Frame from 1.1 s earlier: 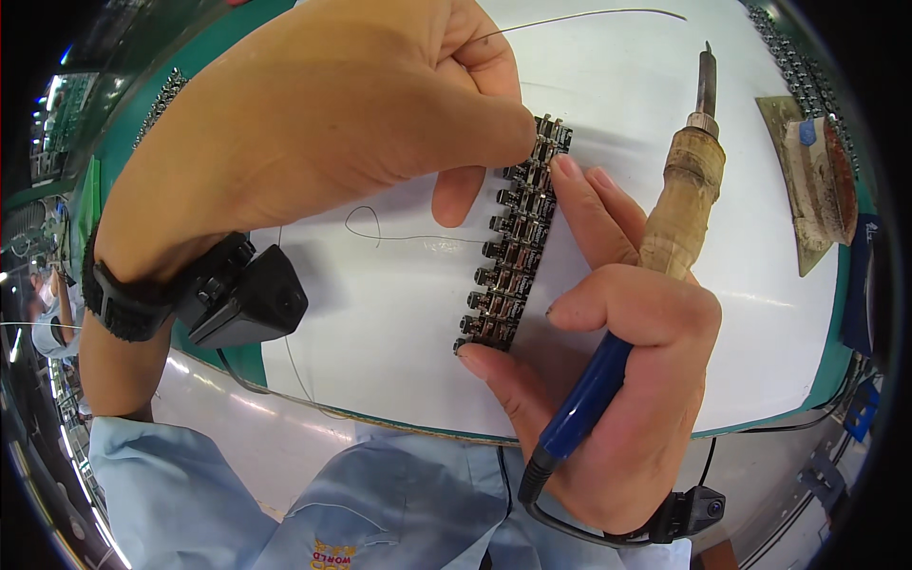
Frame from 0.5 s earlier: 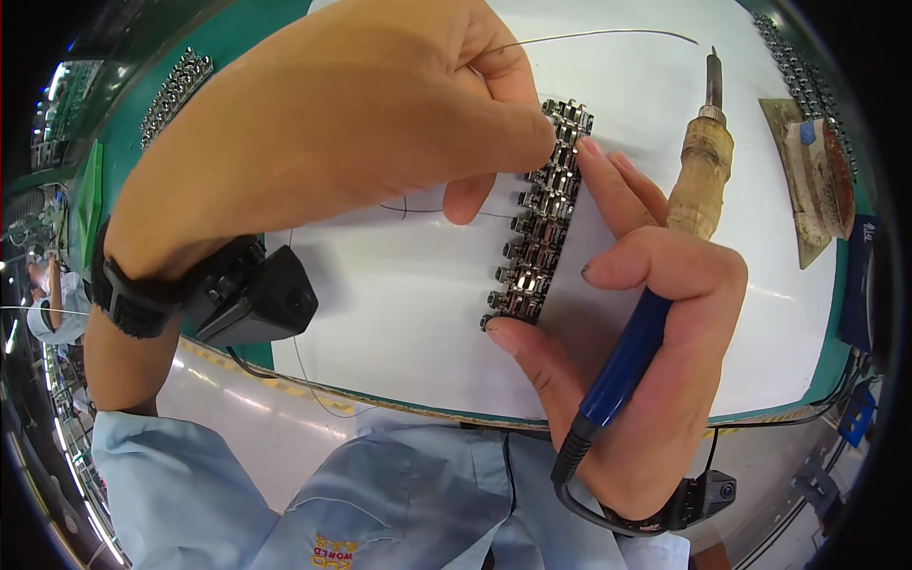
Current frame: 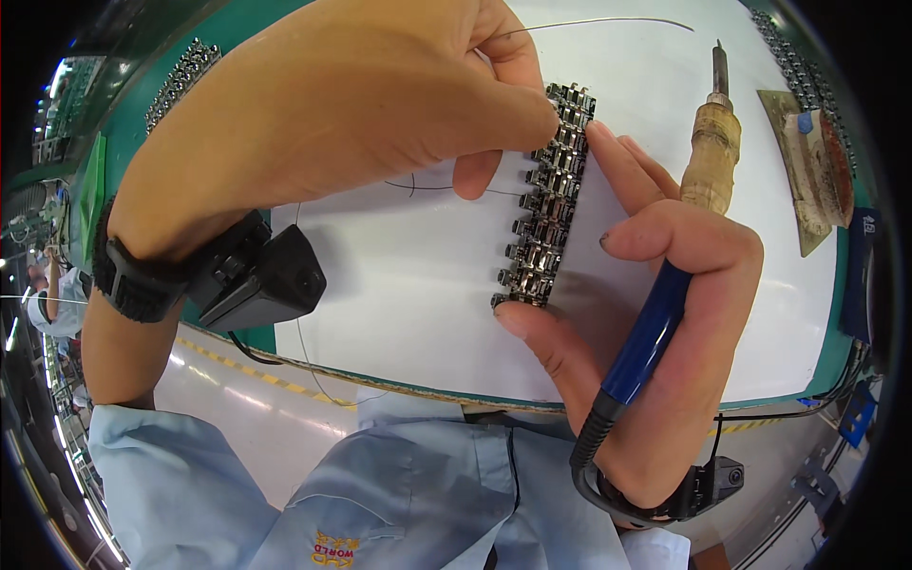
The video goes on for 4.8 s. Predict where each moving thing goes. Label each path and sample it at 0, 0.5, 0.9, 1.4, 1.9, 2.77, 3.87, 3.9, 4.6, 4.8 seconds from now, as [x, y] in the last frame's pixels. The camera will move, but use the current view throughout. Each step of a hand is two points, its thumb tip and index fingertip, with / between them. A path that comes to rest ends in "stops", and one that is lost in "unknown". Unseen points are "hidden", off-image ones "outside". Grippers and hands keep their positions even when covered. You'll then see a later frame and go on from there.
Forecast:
soldering iron with wooden and blue handle: [703, 197] [703, 194] [701, 185] [731, 217] [740, 220] [782, 266] [838, 288] [828, 295] [772, 306] [763, 282]
thin silver solder wire: [513, 31] [509, 43] [487, 64] [580, 106] [567, 107] [603, 247] [507, 73] [499, 72] [445, 89] [451, 95]
left hand: [565, 110]/[518, 150] [585, 149]/[534, 184] [555, 168]/[506, 179] [617, 197]/[588, 230] [614, 180]/[573, 222] [592, 242]/[502, 259] [455, 75]/[404, 80] [453, 75]/[401, 77] [487, 77]/[423, 74] [491, 78]/[429, 79]
right hand: [494, 298]/[637, 234] [509, 291]/[639, 221] [527, 286]/[629, 233] [571, 286]/[659, 244] [594, 288]/[670, 255] [644, 301]/[715, 237] [836, 437]/[849, 306] [838, 444]/[856, 313] [821, 390]/[823, 303] [819, 359]/[819, 281]

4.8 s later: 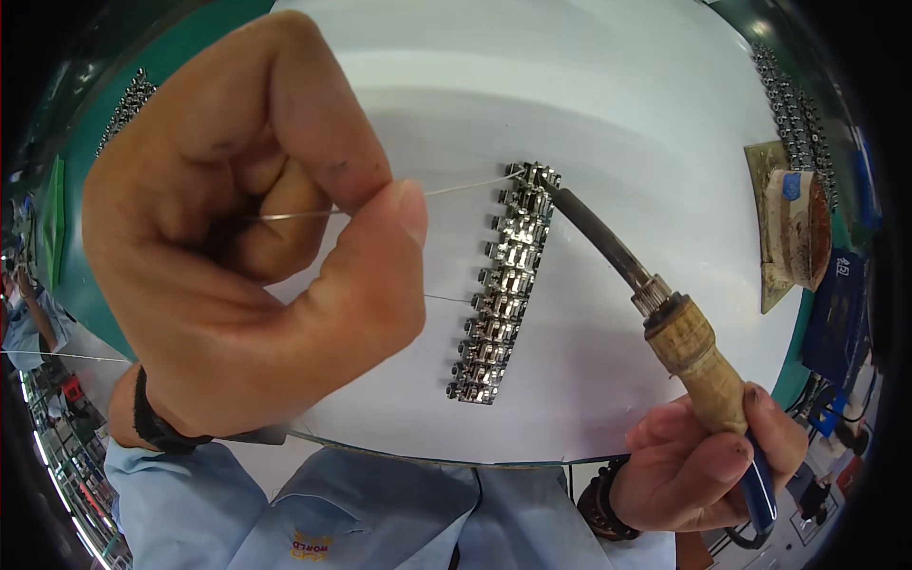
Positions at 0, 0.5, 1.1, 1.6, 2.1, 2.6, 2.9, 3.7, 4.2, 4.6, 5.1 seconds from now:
soldering iron with wooden and blue handle: [703, 368] [695, 350] [682, 349] [710, 372] [810, 281] [757, 268] [752, 263] [763, 275] [745, 361] [708, 350] [697, 344]
thin silver solder wire: [342, 212] [363, 215] [380, 199] [348, 210] [351, 217] [370, 221] [372, 216] [368, 202] [396, 210] [394, 216] [413, 201]
left hand: [393, 174]/[313, 200] [373, 193]/[311, 214] [374, 199]/[330, 214] [351, 198]/[304, 216] [364, 207]/[314, 225] [377, 205]/[337, 214] [389, 214]/[348, 224] [385, 194]/[348, 202] [411, 215]/[370, 229] [400, 212]/[371, 218] [425, 205]/[390, 215]
right hand: [742, 465]/[769, 365] [732, 438]/[760, 347] [726, 440]/[753, 344] [746, 476]/[768, 370] [861, 349]/[859, 268] [842, 352]/[814, 269] [840, 349]/[810, 260] [849, 374]/[837, 290] [798, 487]/[802, 376] [770, 483]/[786, 364] [753, 467]/[775, 350]

